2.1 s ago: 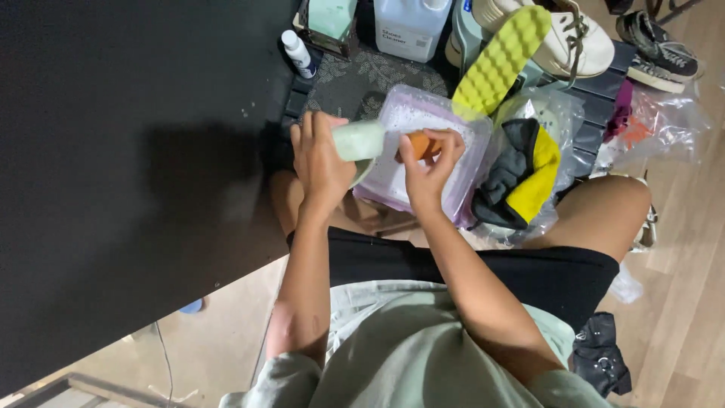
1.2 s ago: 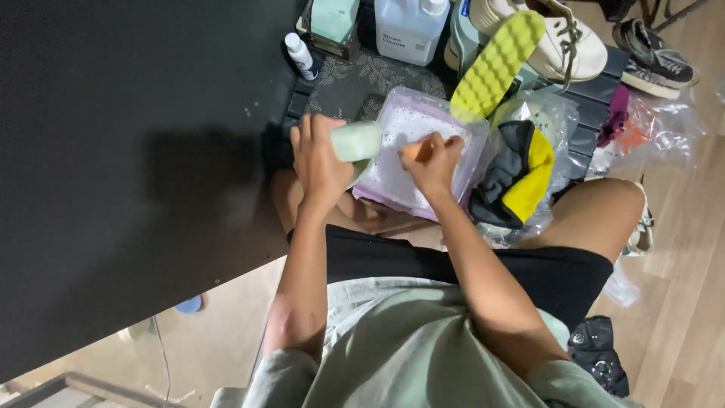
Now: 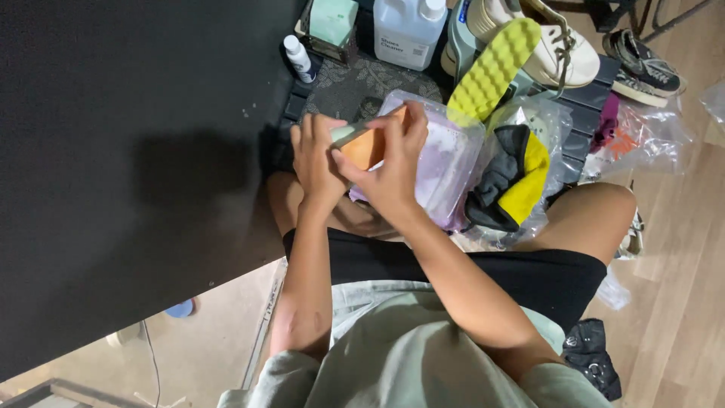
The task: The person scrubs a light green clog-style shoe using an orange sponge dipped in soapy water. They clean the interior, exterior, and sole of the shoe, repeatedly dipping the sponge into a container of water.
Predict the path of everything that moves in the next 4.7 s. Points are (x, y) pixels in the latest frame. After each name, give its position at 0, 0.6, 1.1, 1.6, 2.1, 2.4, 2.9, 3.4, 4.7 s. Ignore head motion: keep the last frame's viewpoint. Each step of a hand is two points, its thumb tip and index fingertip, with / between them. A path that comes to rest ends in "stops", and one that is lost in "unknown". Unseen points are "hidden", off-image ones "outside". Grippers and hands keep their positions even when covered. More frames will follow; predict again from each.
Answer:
light green clog shoe: (349, 141) (352, 149) (350, 164) (347, 158) (349, 148) (349, 153) (352, 150) (352, 150) (356, 145)
orange scrubbing brush: (369, 144) (407, 159) (357, 125) (362, 131) (385, 146) (408, 151) (407, 149) (396, 148) (403, 139)
right hand: (331, 151)/(372, 127) (381, 166)/(413, 145) (327, 139)/(357, 108) (343, 144)/(362, 112) (352, 152)/(388, 133) (386, 146)/(409, 137) (392, 143)/(414, 137) (381, 146)/(405, 137) (385, 132)/(410, 128)

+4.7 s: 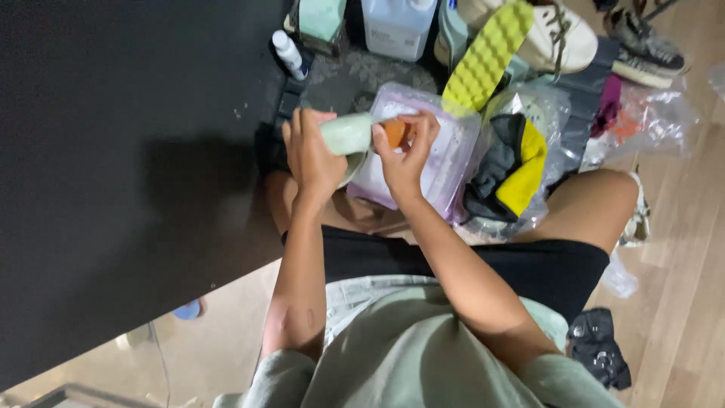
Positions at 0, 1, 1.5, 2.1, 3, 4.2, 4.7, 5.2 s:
light green clog shoe: (346, 142) (343, 142) (342, 144) (334, 151) (332, 148) (334, 150) (339, 144) (347, 144)
orange scrubbing brush: (394, 133) (390, 129) (394, 146) (405, 147) (410, 156) (374, 128) (368, 134) (383, 130)
left hand: (335, 144)/(330, 126) (337, 143)/(328, 129) (344, 157)/(324, 129) (326, 163)/(316, 135) (312, 147)/(317, 126) (315, 150)/(319, 127) (324, 129)/(334, 124) (331, 159)/(340, 121)
right hand: (376, 127)/(401, 121) (368, 125)/(400, 115) (371, 145)/(397, 134) (385, 144)/(410, 138) (392, 160)/(421, 147) (358, 127)/(378, 110) (349, 128)/(370, 115) (370, 120)/(383, 119)

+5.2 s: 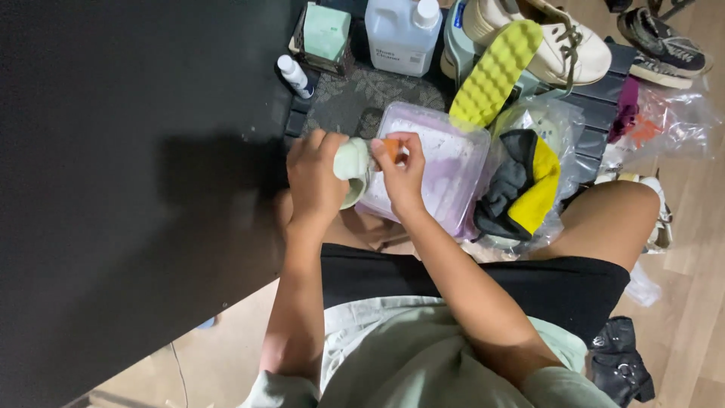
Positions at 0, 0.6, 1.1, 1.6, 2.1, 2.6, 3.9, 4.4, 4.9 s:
orange scrubbing brush: (389, 150) (387, 142) (386, 151) (389, 142) (395, 143) (391, 155) (382, 151) (385, 152) (389, 135)
left hand: (337, 179)/(345, 143) (339, 169)/(348, 146) stops

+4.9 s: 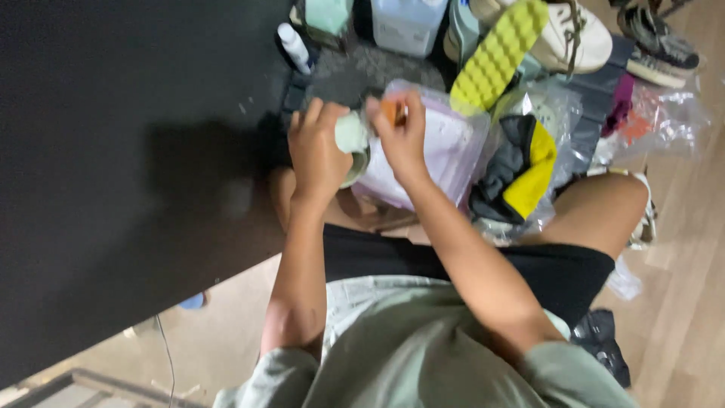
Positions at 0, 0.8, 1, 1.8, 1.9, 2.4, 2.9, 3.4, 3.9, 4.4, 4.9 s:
light green clog shoe: (351, 139) (346, 150) (343, 151) (344, 144) (345, 144) (345, 144) (345, 146) (343, 143) (346, 144) (339, 146) (346, 148)
orange scrubbing brush: (387, 112) (383, 136) (380, 129) (378, 137) (378, 132) (374, 111) (371, 111) (370, 127) (378, 113) (375, 129) (381, 127)
right hand: (372, 106)/(386, 107) (369, 127)/(377, 129) (368, 121)/(376, 121) (363, 133)/(373, 134) (367, 123)/(373, 127) (365, 103)/(373, 108) (350, 102)/(366, 92) (352, 124)/(368, 111) (365, 104)/(373, 106) (356, 120)/(368, 116) (368, 117)/(379, 117)

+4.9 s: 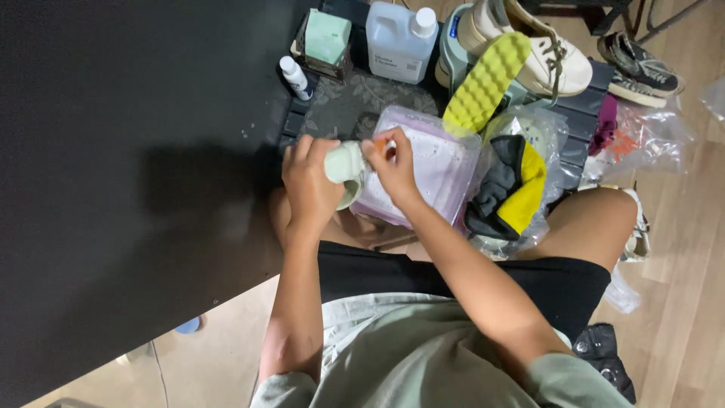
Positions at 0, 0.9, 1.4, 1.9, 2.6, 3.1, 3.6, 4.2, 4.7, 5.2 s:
light green clog shoe: (344, 169) (332, 171) (367, 168) (401, 140) (398, 125) (398, 139) (362, 143) (373, 144) (414, 139) (412, 143)
orange scrubbing brush: (377, 150) (408, 150) (443, 163) (457, 126) (453, 140) (469, 142) (405, 186) (437, 173) (467, 172) (468, 172)
left hand: (332, 167)/(339, 148) (314, 176)/(320, 151) (332, 193)/(318, 183) (403, 188)/(418, 185) (412, 143)/(430, 140) (374, 138)/(383, 132) (317, 174)/(288, 160) (331, 186)/(290, 173) (390, 207)/(346, 177) (401, 241)/(358, 171)
right hand: (365, 140)/(375, 141) (392, 145)/(404, 146) (465, 135)/(451, 144) (454, 105)/(464, 111) (442, 130)/(457, 129) (448, 130)/(466, 128) (398, 196)/(407, 164) (445, 149)/(427, 158) (502, 148)/(455, 149) (492, 146)/(447, 148)

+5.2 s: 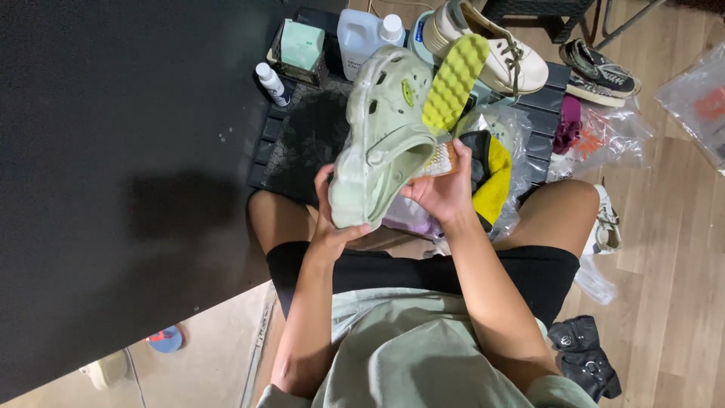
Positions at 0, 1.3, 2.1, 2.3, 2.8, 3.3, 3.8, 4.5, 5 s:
light green clog shoe: (383, 136) (380, 140) (369, 159) (375, 173) (377, 195) (386, 200) (390, 205) (379, 198) (371, 193)
orange scrubbing brush: (437, 162) (427, 169) (432, 147) (407, 160) (393, 182) (407, 151) (398, 148) (393, 150) (394, 144)
left hand: (377, 227)/(334, 164) (379, 187)/(349, 137) (344, 163)/(368, 174) (357, 177)/(386, 183) (354, 191)/(380, 204) (341, 219)/(368, 204) (373, 201)/(391, 217) (360, 199)/(374, 204) (355, 197)/(368, 200)
right hand: (457, 136)/(417, 140) (431, 146)/(412, 151) (417, 162)/(442, 124) (379, 190)/(405, 131) (377, 223)/(373, 161) (388, 189)/(395, 143) (386, 191)/(384, 142) (383, 190)/(380, 145) (381, 187)/(380, 142)

